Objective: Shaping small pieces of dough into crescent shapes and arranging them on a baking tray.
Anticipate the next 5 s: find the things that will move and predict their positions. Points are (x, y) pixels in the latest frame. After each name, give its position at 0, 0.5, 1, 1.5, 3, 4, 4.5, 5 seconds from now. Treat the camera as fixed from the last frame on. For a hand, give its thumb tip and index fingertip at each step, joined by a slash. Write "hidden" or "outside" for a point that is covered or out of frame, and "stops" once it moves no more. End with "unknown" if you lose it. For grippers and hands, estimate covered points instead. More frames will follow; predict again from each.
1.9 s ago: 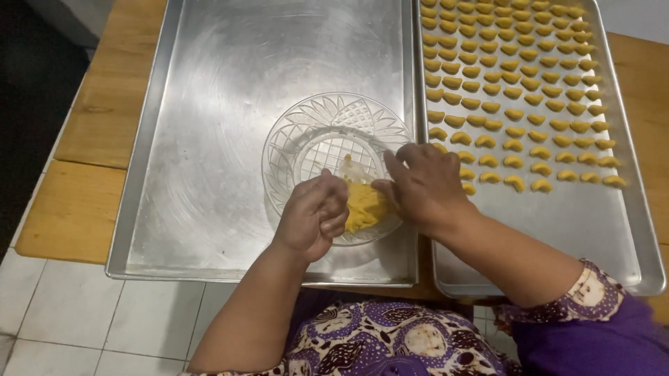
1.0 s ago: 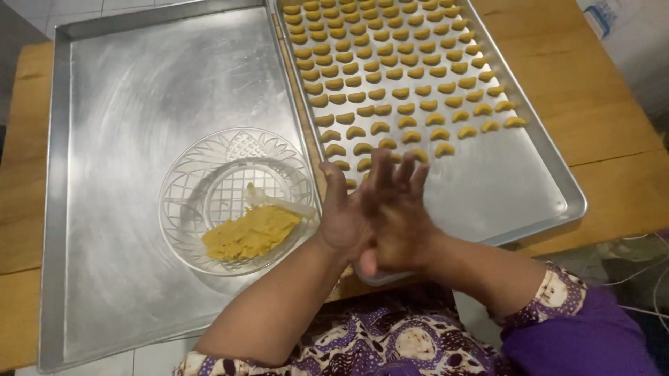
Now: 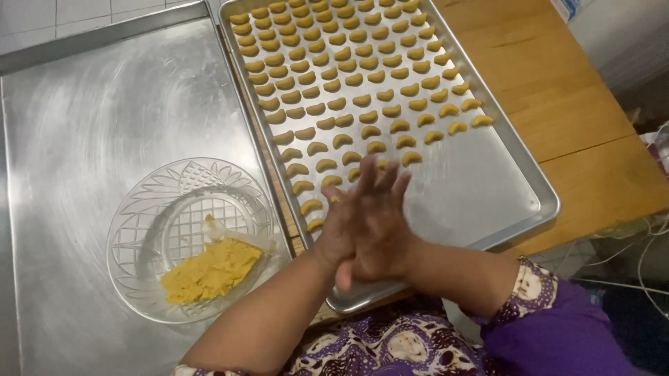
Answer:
translucent plastic spoon: (232, 234) (232, 234) (232, 234) (232, 234) (232, 234) (232, 234) (232, 234) (233, 198)
small yellow dough piece: hidden hidden (359, 215) (354, 225) (386, 188) (364, 189) (370, 186) (370, 186)
left hand: (308, 180)/(391, 152) (305, 190)/(366, 159) (303, 207)/(359, 156) (308, 192)/(375, 157) (328, 165)/(343, 155) (340, 213)/(347, 183) (190, 235)/(180, 207) (209, 281)/(190, 264)
right hand: (343, 282)/(352, 184) (338, 280)/(338, 200) (351, 220)/(372, 125) (335, 241)/(357, 150) (385, 194)/(388, 181) (371, 193)/(373, 182) (268, 239)/(262, 217) (265, 208)/(244, 198)

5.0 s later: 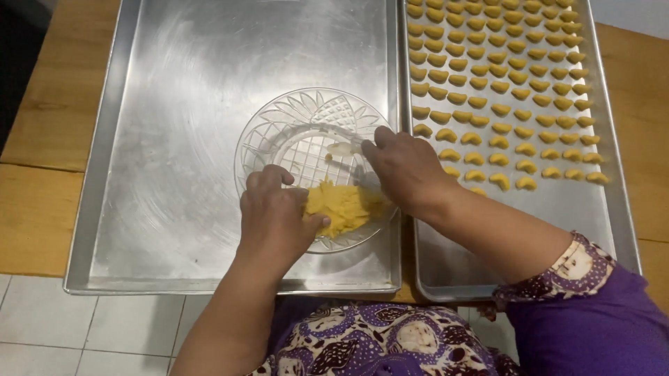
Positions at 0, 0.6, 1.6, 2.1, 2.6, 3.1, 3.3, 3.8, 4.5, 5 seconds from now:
translucent plastic spoon: (353, 149) hidden (357, 201) (348, 171) (346, 176) stops
left hand: (320, 221)/(305, 196) (323, 211)/(306, 201) (340, 187)/(341, 168) (282, 159)/(301, 206) (366, 177)/(403, 153) (473, 148)/(557, 185) (446, 224)/(498, 176) (441, 161)/(519, 149) (430, 155)/(519, 147) (425, 166)/(507, 150)
right hand: (384, 172)/(367, 154) (375, 199)/(362, 194) (370, 210)/(358, 202) (368, 182)/(362, 180) (437, 208)/(432, 130) (507, 191)/(541, 120) (452, 226)/(495, 157) (458, 215)/(512, 141) (447, 266)/(492, 180) (471, 208)/(538, 135)

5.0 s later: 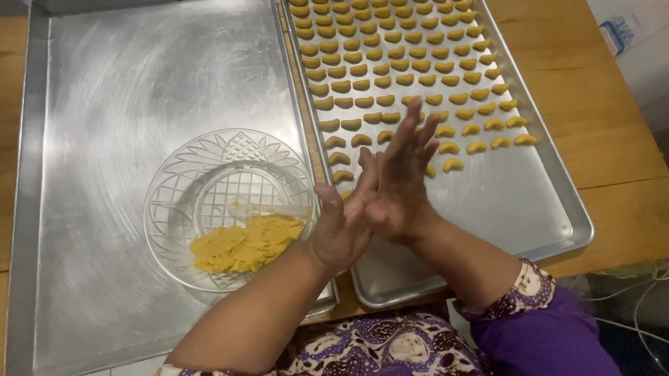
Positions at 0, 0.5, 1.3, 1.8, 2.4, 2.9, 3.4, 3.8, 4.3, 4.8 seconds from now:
translucent plastic spoon: (267, 210) (267, 210) (267, 210) (267, 210) (267, 210) (267, 210) (267, 210) (267, 210) (245, 197) (238, 209)
small yellow dough piece: hidden hidden (372, 219) (392, 213) (411, 208) stops
left hand: (310, 188)/(381, 154) (316, 182)/(390, 141) (315, 177)/(385, 161) (399, 207)/(392, 175) (377, 200)/(386, 186) (388, 227)/(396, 199) (374, 212)/(383, 177) (214, 230)/(205, 199) (198, 272)/(177, 257) (201, 263)/(189, 253)
right hand: (358, 220)/(395, 135) (364, 198)/(410, 115) (371, 232)/(371, 204) (400, 229)/(395, 217) (415, 209)/(414, 197) (412, 213)/(413, 198) (423, 202)/(427, 186) (330, 214)/(323, 203) (270, 199)/(265, 197) (247, 243)/(245, 236)

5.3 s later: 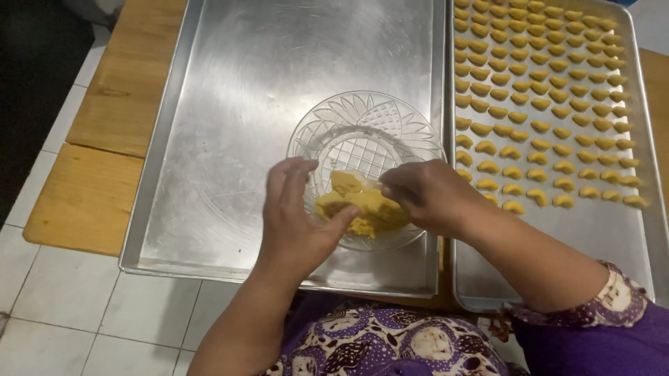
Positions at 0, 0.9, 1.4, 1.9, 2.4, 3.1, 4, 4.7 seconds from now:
translucent plastic spoon: (368, 184) (399, 184) (415, 184) stops
small yellow dough piece: (345, 183) (373, 203) (378, 205) (382, 207) (388, 209) hidden hidden hidden
left hand: (358, 211)/(318, 168) (365, 184)/(387, 181) (397, 221)/(400, 185) (373, 191)/(390, 192) (374, 170)/(418, 157) (505, 190)/(602, 152) (524, 194)/(569, 165) (509, 178)/(592, 173)
right hand: (387, 192)/(383, 194) (419, 199)/(415, 189) (399, 220)/(388, 213) (409, 212)/(408, 202) (473, 185)/(440, 169) (507, 283)/(554, 189) (533, 202)/(616, 146) (514, 185)/(599, 143)

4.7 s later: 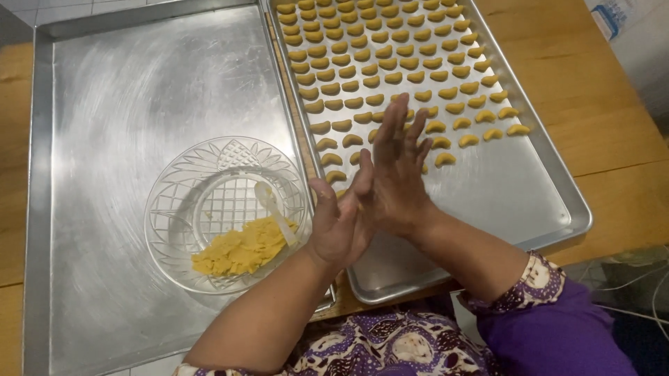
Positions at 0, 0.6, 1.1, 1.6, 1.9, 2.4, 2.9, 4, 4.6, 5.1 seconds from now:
translucent plastic spoon: (274, 211) (274, 211) (274, 211) (274, 211) (274, 211) (274, 211) (274, 211) (251, 209) (238, 243) (236, 233)
small yellow dough piece: hidden (370, 212) (423, 229) (444, 186) (426, 187) stops
left hand: (306, 184)/(388, 147) (311, 171)/(393, 156) (408, 190)/(407, 157) (407, 170)/(420, 164) (414, 191)/(414, 178) (428, 216)/(413, 189) (408, 200)/(396, 162) (220, 274)/(205, 259) (228, 260)/(219, 254) (221, 251)/(201, 223)
right hand: (341, 181)/(381, 118) (381, 213)/(390, 173) (422, 234)/(418, 221) (445, 192)/(445, 181) (430, 189)/(429, 181) (436, 189)/(438, 179) (448, 184)/(452, 170) (284, 218)/(271, 207) (271, 248)/(271, 244) (259, 235)/(263, 238)

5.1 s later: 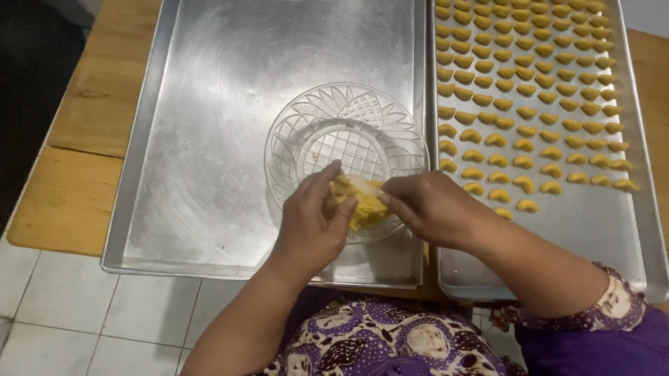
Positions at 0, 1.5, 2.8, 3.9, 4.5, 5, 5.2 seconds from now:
translucent plastic spoon: (366, 187) hidden (396, 194) stops
small yellow dough piece: (341, 186) hidden (622, 232) hidden (600, 225) (601, 233) (627, 215)
left hand: (356, 200)/(339, 166) (368, 156)/(444, 149) (598, 182)/outside (572, 145)/(656, 176) (599, 166)/(604, 179) (655, 196)/(617, 195) (619, 200)/(607, 208)
right hand: (388, 198)/(382, 202) (388, 291)/(367, 180) (607, 185)/outside (555, 187)/(627, 146) (594, 231)/(608, 215) (602, 235)/(606, 227) (622, 216)/(634, 212)

